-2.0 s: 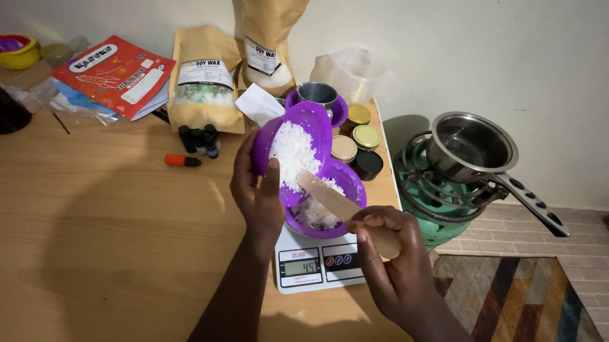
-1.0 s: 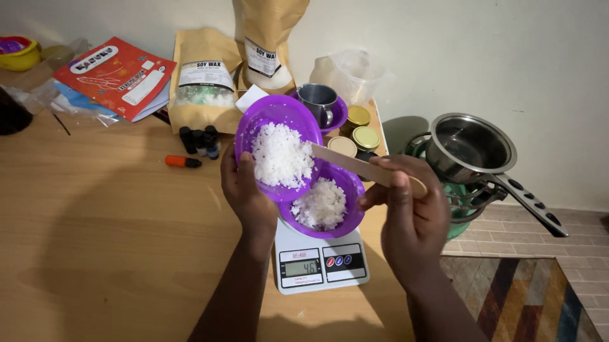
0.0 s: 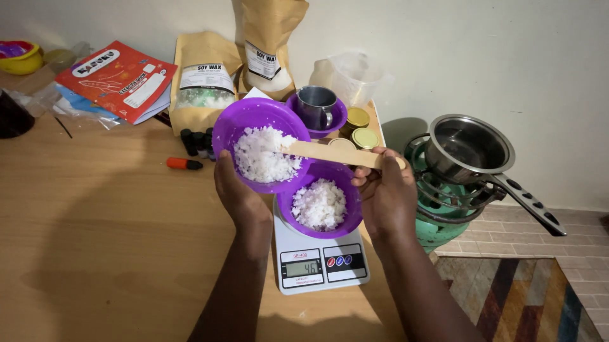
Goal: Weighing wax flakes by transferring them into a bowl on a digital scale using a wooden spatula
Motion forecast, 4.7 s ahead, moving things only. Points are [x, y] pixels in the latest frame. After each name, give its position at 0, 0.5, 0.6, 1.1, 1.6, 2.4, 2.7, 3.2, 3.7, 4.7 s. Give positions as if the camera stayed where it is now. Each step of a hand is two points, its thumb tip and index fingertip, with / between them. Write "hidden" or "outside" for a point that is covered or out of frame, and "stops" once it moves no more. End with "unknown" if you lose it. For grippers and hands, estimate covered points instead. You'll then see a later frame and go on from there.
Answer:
purple plastic bowl: [262, 145] [248, 141] [247, 141] [248, 142] [250, 143] [251, 145] [259, 144] [254, 146] [256, 145] [274, 150]
wooden spatula: [343, 155] [394, 186] [392, 202] [386, 215] [398, 212] [401, 212] [368, 202] [336, 207] [355, 205] [358, 176]
left hand: [223, 151]/[229, 143] [209, 157]/[213, 139] [207, 158]/[214, 138] [207, 159]/[214, 137] [209, 159]/[216, 138] [210, 157]/[216, 137] [217, 157]/[228, 141] [212, 159]/[220, 145] [216, 157]/[225, 142] [235, 154]/[243, 147]
right hand: [390, 156]/[377, 152] [443, 191]/[432, 188] [437, 208]/[428, 204] [424, 239]/[405, 227] [446, 234]/[427, 224] [451, 236]/[432, 226] [415, 237]/[395, 222] [361, 245]/[360, 239] [386, 242]/[382, 237] [403, 179]/[393, 177]

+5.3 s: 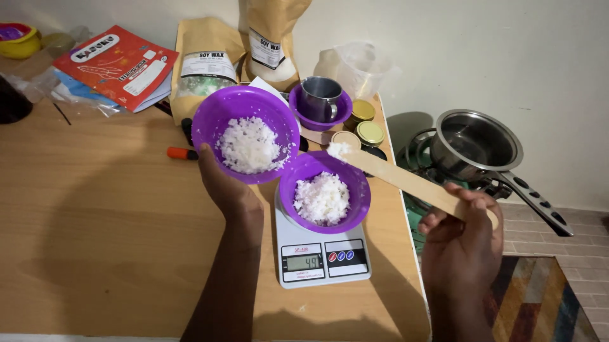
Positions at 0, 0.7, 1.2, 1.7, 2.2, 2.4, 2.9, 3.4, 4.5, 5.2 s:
purple plastic bowl: [245, 134] [246, 135] [248, 136] [262, 138] [255, 138] [267, 140] [283, 144] [279, 142] [246, 140] [203, 149]
wooden spatula: [415, 185] [401, 211] [391, 219] [352, 200] [361, 203] [392, 190] [361, 180] [357, 177] [294, 177] [229, 166]
left hand: [203, 148]/[212, 131] [204, 149]/[213, 131] [206, 149]/[215, 131] [223, 147]/[231, 136] [215, 149]/[225, 135] [229, 149]/[234, 136] [247, 149]/[250, 136] [236, 147]/[246, 138] [198, 142]/[215, 141] [164, 171]/[175, 151]
right hand: [473, 201]/[465, 198] [439, 236]/[418, 228] [427, 238]/[404, 235] [394, 245]/[372, 242] [413, 259]/[388, 255] [444, 216]/[419, 204] [406, 177]/[391, 176] [407, 193]/[387, 189] [329, 223]/[331, 169] [296, 220]/[318, 158]

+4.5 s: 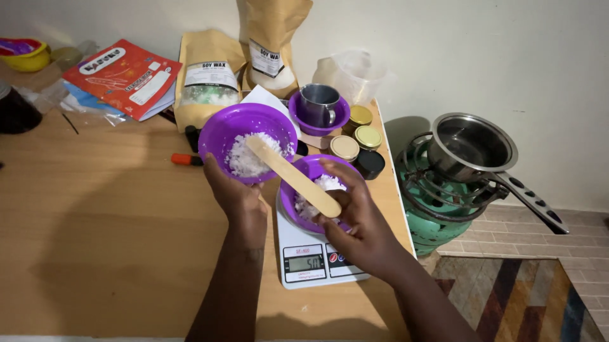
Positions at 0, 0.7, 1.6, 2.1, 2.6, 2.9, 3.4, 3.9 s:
purple plastic bowl: [247, 143] [206, 153] [66, 155] stops
purple plastic bowl: [317, 194] [317, 194] [317, 194] [263, 193] [185, 183] stops
wooden spatula: [293, 176] [232, 169] [96, 160] stops
white digital kitchen scale: [321, 242] [321, 242] [321, 245] [263, 238] [194, 231] stops
left hand: [202, 145]/[218, 145] [169, 174]/[180, 155] [146, 198]/[155, 195] [184, 237]/[206, 224] [111, 236]/[133, 220] [249, 260]/[231, 236] [382, 306]/[371, 249] [401, 290]/[388, 244]
right hand: [327, 219]/[328, 168] [296, 216]/[315, 157] [358, 251]/[356, 229] [296, 258]/[282, 236] [246, 251]/[235, 239] [300, 273]/[298, 229] [377, 273]/[381, 237] [555, 197]/[530, 204]

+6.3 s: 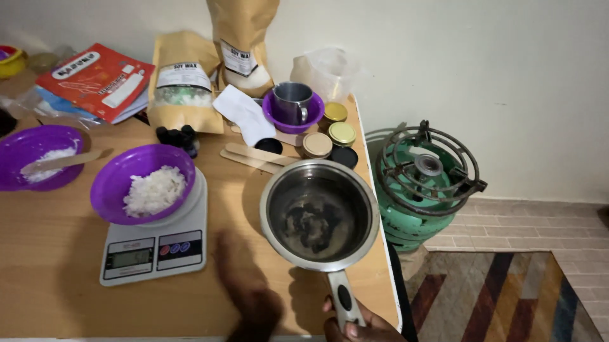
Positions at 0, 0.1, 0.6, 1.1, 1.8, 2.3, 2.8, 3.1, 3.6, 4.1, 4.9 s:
purple plastic bowl: [144, 183] [144, 183] [146, 183] [182, 168] [317, 184] [314, 194] [318, 196] [323, 203] [323, 208] stops
left hand: [256, 291]/[220, 246] [150, 254]/[106, 237] [112, 206]/[114, 201] [149, 193]/[155, 191] [274, 181]/[271, 194] [271, 192]/[252, 202] [281, 187]/[278, 196] [284, 191]/[283, 191] [288, 194]/[279, 197] [289, 196]/[282, 197] [286, 184]/[279, 194]
right hand: [349, 325]/[322, 306] [353, 327]/[324, 307] [365, 298]/[319, 305] [376, 295]/[352, 289] [342, 229]/[370, 177] [344, 227]/[351, 210] [343, 236]/[349, 219] [348, 244]/[354, 222] [348, 246]/[352, 230] [348, 251]/[355, 230] [350, 251]/[355, 233]

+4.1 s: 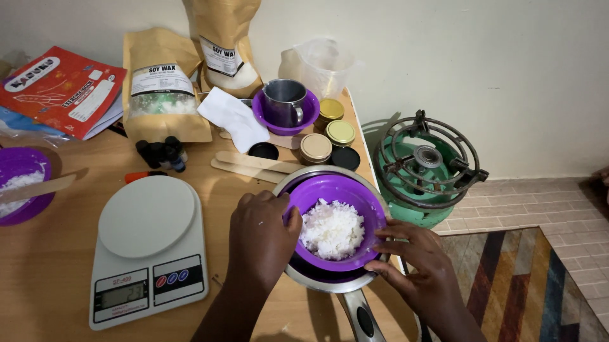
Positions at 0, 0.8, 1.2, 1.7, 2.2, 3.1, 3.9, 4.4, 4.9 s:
wooden spatula: [261, 162] [261, 162] [261, 162] [261, 162] [259, 163] [260, 164] [259, 136] [312, 152] [340, 175]
left hand: [294, 209]/[286, 211] [290, 197]/[283, 208] [291, 197]/[285, 205] [271, 177]/[271, 187] [255, 172]/[270, 172] [226, 171]/[232, 164] [253, 146]/[255, 150] [313, 175]/[298, 152] [348, 191]/[336, 171]
right hand: [367, 268]/[372, 245] [369, 268]/[372, 248] [381, 264]/[381, 255] [416, 273]/[402, 269] [398, 264]/[389, 274] [391, 268]/[381, 282] [390, 268]/[381, 280] [432, 270]/[423, 279] [432, 228]/[421, 240]

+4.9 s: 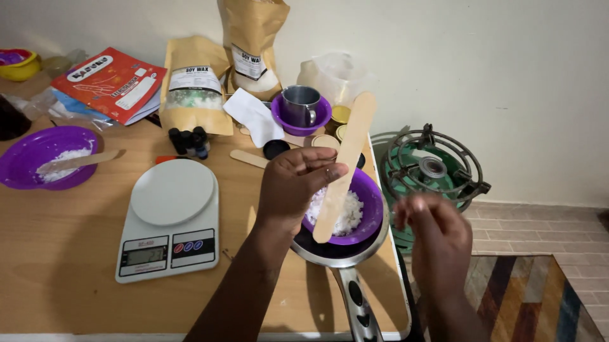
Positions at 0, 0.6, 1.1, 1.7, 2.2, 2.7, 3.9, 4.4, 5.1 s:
purple plastic bowl: [343, 208] [343, 208] [343, 208] [339, 209] [334, 210] [335, 208] [331, 209] [332, 204] [326, 212]
wooden spatula: [344, 167] [312, 111] [315, 110] [403, 199] [412, 217] [387, 208] [388, 215] [403, 207] [404, 216]
left hand: [345, 168]/[337, 153] [297, 125]/[310, 105] [264, 143]/[264, 146] [313, 180]/[305, 174] [306, 179]/[297, 176] [305, 177]/[295, 176] [301, 182]/[293, 180] [299, 184]/[292, 181] [300, 179]/[304, 178]
right hand: [414, 203]/[405, 213] [334, 95]/[324, 93] [347, 95]/[336, 92] [478, 196]/[465, 200] [448, 222]/[445, 210] [420, 219]/[419, 211] [418, 221]/[415, 212] [438, 216]/[438, 205] [435, 223]/[430, 207]

